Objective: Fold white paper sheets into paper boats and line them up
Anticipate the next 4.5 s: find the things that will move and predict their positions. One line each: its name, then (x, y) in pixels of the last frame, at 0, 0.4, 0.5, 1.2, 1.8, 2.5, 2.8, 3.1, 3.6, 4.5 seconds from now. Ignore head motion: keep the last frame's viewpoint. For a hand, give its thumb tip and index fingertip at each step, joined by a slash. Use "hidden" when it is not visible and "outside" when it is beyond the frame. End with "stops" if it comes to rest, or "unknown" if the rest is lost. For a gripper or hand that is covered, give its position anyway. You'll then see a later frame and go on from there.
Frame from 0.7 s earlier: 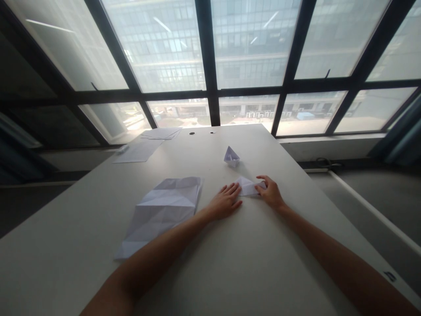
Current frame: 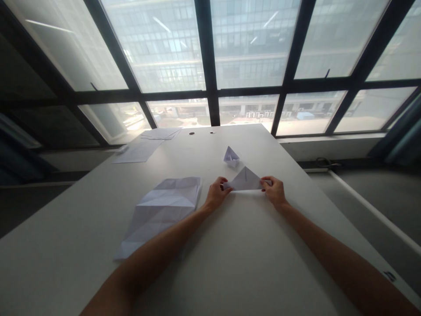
right hand: (260, 180)/(261, 180) (260, 180)/(261, 180) (260, 180)/(260, 180) (259, 180)/(259, 181) (259, 181)/(259, 181) (262, 178)/(262, 178) (263, 177)/(264, 177) (264, 177)/(264, 177) (262, 178)/(263, 178) (268, 174)/(263, 180)

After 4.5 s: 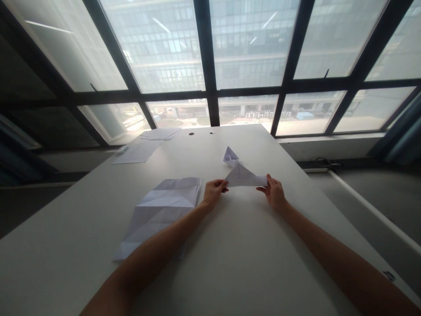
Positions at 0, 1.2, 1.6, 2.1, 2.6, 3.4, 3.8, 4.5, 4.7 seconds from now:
right hand: (267, 174)/(263, 181) (258, 182)/(255, 180) (254, 184)/(252, 181) (254, 183)/(252, 179) (259, 182)/(255, 182) (257, 181)/(260, 182) (265, 176)/(270, 173) (259, 179)/(258, 183) (261, 178)/(259, 180)

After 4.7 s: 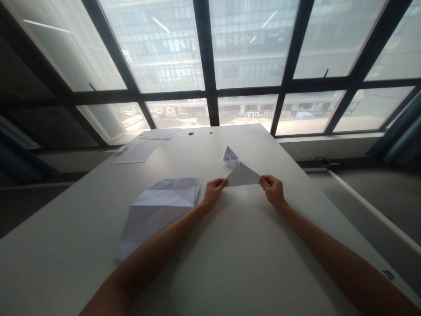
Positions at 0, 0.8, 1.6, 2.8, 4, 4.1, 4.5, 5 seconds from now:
white paper being folded into a boat: (242, 176) (245, 189) (245, 196) (243, 196) (245, 194) stops
left hand: (229, 180)/(230, 183) (231, 194)/(238, 189) (241, 207)/(249, 194) (242, 204)/(244, 189) (241, 208)/(245, 191) (242, 207)/(245, 190) (242, 207)/(244, 189) (242, 206)/(248, 193)
right hand: (260, 178)/(259, 180) (262, 184)/(260, 186) (250, 193)/(249, 193) (246, 197)/(243, 186) (253, 191)/(254, 181) (254, 190)/(256, 180) (250, 190)/(250, 180) (250, 191)/(253, 181)

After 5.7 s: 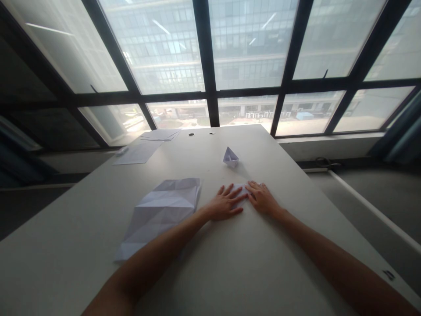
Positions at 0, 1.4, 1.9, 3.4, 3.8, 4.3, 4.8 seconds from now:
white paper being folded into a boat: (244, 192) (241, 190) (242, 190) (231, 192) (234, 189) (241, 194) (240, 200)
right hand: (249, 194)/(245, 186) (245, 197)/(243, 189) (246, 196)/(245, 187) (237, 205)/(231, 188) (243, 190)/(246, 175) (250, 188)/(246, 182) (243, 200)/(239, 187)

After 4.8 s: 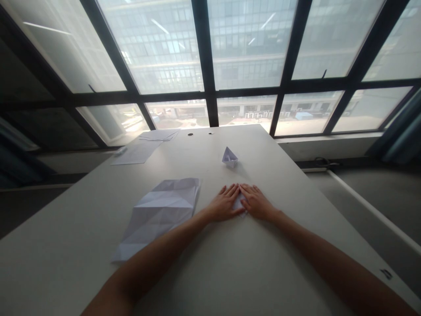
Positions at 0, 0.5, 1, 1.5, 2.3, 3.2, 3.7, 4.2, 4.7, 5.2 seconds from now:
white paper being folded into a boat: (239, 200) (240, 201) (243, 202) (239, 200) (244, 193) (243, 191) (240, 193) (241, 195) (241, 196) (244, 197)
left hand: (245, 210)/(244, 188) (245, 211)/(244, 188) (243, 207)/(245, 191) (234, 198)/(239, 188) (243, 208)/(249, 198) (239, 198)/(244, 193) (235, 192)/(237, 194) (232, 190)/(230, 192) (230, 191)/(230, 186) (242, 204)/(246, 191)
right hand: (242, 200)/(238, 187) (239, 203)/(238, 186) (247, 193)/(244, 186) (238, 204)/(232, 189) (253, 191)/(251, 183) (254, 194)/(242, 187) (248, 193)/(244, 193) (251, 188)/(249, 189) stops

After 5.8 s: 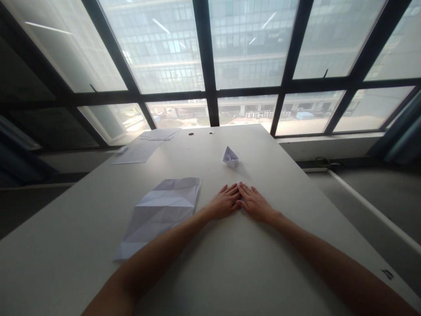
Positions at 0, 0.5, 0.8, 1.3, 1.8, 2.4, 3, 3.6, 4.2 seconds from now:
left hand: (242, 204)/(248, 189) (243, 203)/(246, 187) (242, 201)/(242, 186) (242, 201)/(234, 185) (239, 200)/(238, 186) (241, 201)/(237, 185) (238, 196)/(244, 193) (238, 193)/(241, 193) (244, 203)/(239, 186)
right hand: (237, 201)/(237, 186) (238, 201)/(240, 185) (239, 200)/(239, 186) (244, 196)/(245, 185) (246, 196)/(247, 185) (245, 195)/(245, 186) (248, 193)/(248, 192) (243, 196)/(238, 191) (246, 195)/(244, 193)

